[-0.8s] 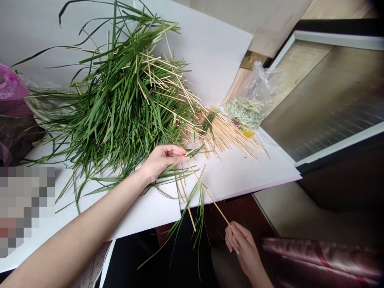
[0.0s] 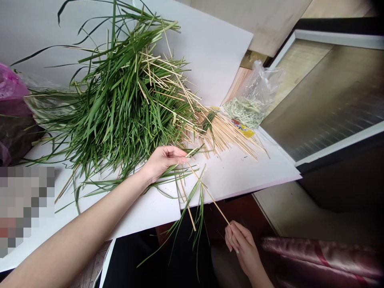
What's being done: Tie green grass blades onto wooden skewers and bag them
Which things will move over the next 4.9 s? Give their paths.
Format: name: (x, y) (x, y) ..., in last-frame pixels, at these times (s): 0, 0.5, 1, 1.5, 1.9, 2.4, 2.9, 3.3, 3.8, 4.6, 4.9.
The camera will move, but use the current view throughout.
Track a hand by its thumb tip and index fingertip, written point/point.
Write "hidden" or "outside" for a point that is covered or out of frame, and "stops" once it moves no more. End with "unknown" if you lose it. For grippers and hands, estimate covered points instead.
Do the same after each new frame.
green grass blade: (181, 160) (182, 161) (183, 164) (185, 168) (186, 177) (183, 181) (180, 183) hidden hidden hidden hidden
left hand: (190, 161)/(187, 156) (191, 164)/(187, 158) (193, 166)/(188, 160) (196, 170)/(191, 164) (199, 183)/(195, 176) (189, 182)/(198, 171) (185, 173)/(186, 174) (190, 155)/(187, 154) (191, 159)/(187, 158) stops

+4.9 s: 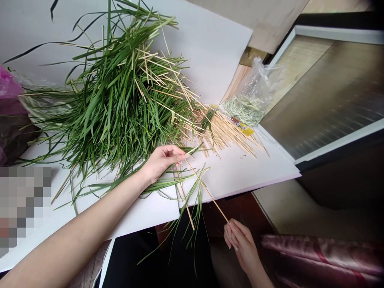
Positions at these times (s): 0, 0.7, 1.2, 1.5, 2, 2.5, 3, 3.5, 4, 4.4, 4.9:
wooden skewer with grass blades: (208, 190) (208, 192) (209, 192) (209, 192) (209, 194) (214, 196) (212, 189) (230, 174) outside hidden hidden
green grass blade: (181, 158) (182, 160) (183, 161) (183, 162) (189, 176) (190, 181) (190, 174) hidden hidden hidden hidden
left hand: (190, 158)/(185, 157) (191, 160)/(186, 159) (192, 161)/(188, 160) (192, 161)/(187, 160) (198, 177)/(193, 173) (194, 167)/(194, 166) (191, 165)/(193, 167) (134, 112)/(138, 109) (107, 110)/(113, 109) (115, 117)/(124, 116) (123, 122)/(133, 122)
right hand: (230, 221)/(231, 239) (230, 222)/(231, 240) (230, 222)/(231, 240) (230, 223)/(231, 241) (230, 223)/(230, 240) (235, 225)/(238, 244) (232, 222)/(231, 237) (253, 204)/(249, 214) outside (182, 95)/(176, 79) (215, 141)/(217, 140)

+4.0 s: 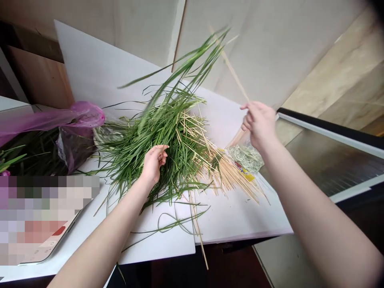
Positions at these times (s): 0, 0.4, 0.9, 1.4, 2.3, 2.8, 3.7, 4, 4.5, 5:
wooden skewer: hidden hidden hidden hidden (276, 192) (200, 196) (224, 206) (225, 207) (226, 206) (224, 211)
left hand: (167, 149)/(167, 147) (168, 152)/(170, 152) (171, 157)/(175, 157) (172, 157)/(175, 157) (192, 167)/(193, 166) (199, 171)/(197, 179) (193, 196)/(196, 196) (200, 201)/(205, 186) (199, 208)/(199, 204) (198, 206)/(203, 203)
right hand: (247, 103)/(241, 109) (208, 143)/(206, 133) (225, 179)/(226, 179) (228, 178)/(232, 184) (292, 225)/(293, 221) (216, 222)/(210, 224) (223, 207)/(218, 217) (223, 207)/(218, 218) (224, 207)/(219, 217) (226, 230)/(221, 242)

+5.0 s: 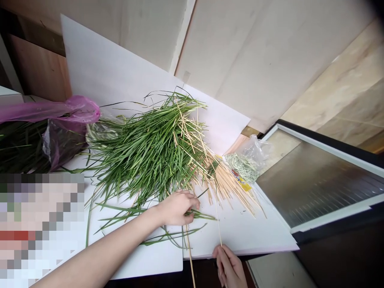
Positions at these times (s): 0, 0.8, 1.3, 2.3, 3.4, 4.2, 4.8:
wooden skewer: (218, 224) (212, 217) (209, 220) stops
green grass blade: (194, 214) (195, 224) (199, 200) (199, 197) (203, 201) (201, 196) (200, 199)
left hand: (191, 216)/(196, 213) (193, 225)/(194, 223) (201, 203)/(202, 199) (205, 201)/(204, 194) (205, 206)/(206, 201) (204, 201)/(205, 197) (204, 203)/(205, 199)
right hand: (219, 246)/(213, 260) (218, 236)/(211, 223) (215, 248)/(208, 233) (217, 243)/(207, 231) stops

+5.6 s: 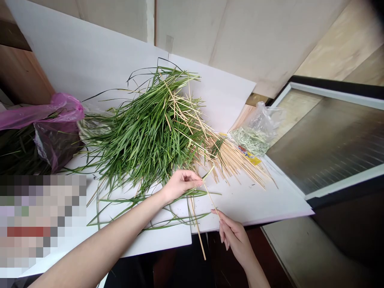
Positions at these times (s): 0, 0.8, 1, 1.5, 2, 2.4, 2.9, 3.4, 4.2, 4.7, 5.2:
green grass blade: (199, 182) (206, 208) (207, 208) (208, 212) (205, 209) stops
green grass blade: hidden hidden hidden (199, 208) (199, 182) (200, 182) (199, 182) (199, 183) (206, 204) stops
left hand: (206, 184)/(202, 185) (202, 203)/(214, 202) (199, 196)/(210, 196) (201, 212)/(204, 213) (205, 178)/(203, 175) (205, 179)/(205, 179) (205, 179)/(204, 178) (205, 180)/(204, 181) (216, 204)/(210, 206) (201, 195)/(213, 205) (203, 195)/(204, 196)
right hand: (221, 218)/(210, 210) (222, 219)/(211, 214) (223, 219)/(212, 217) stops

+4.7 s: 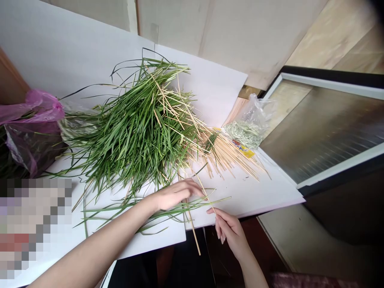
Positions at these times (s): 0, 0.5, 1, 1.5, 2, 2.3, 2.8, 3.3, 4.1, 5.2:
green grass blade: hidden (196, 189) (193, 172) (195, 174) (195, 173) (195, 173) (202, 184) (194, 172) stops
left hand: (193, 192)/(205, 200) (196, 191)/(197, 192) (197, 176)/(198, 171) (198, 179)/(200, 169) (198, 178)/(200, 171) (197, 178)/(200, 171) (199, 187)/(205, 184) (198, 178)/(199, 171) (197, 179)/(200, 172) (197, 179)/(202, 175)
right hand: (216, 213)/(205, 213) (216, 214)/(206, 214) (216, 213)/(207, 214) (216, 212)/(207, 214) (217, 212)/(209, 217) stops

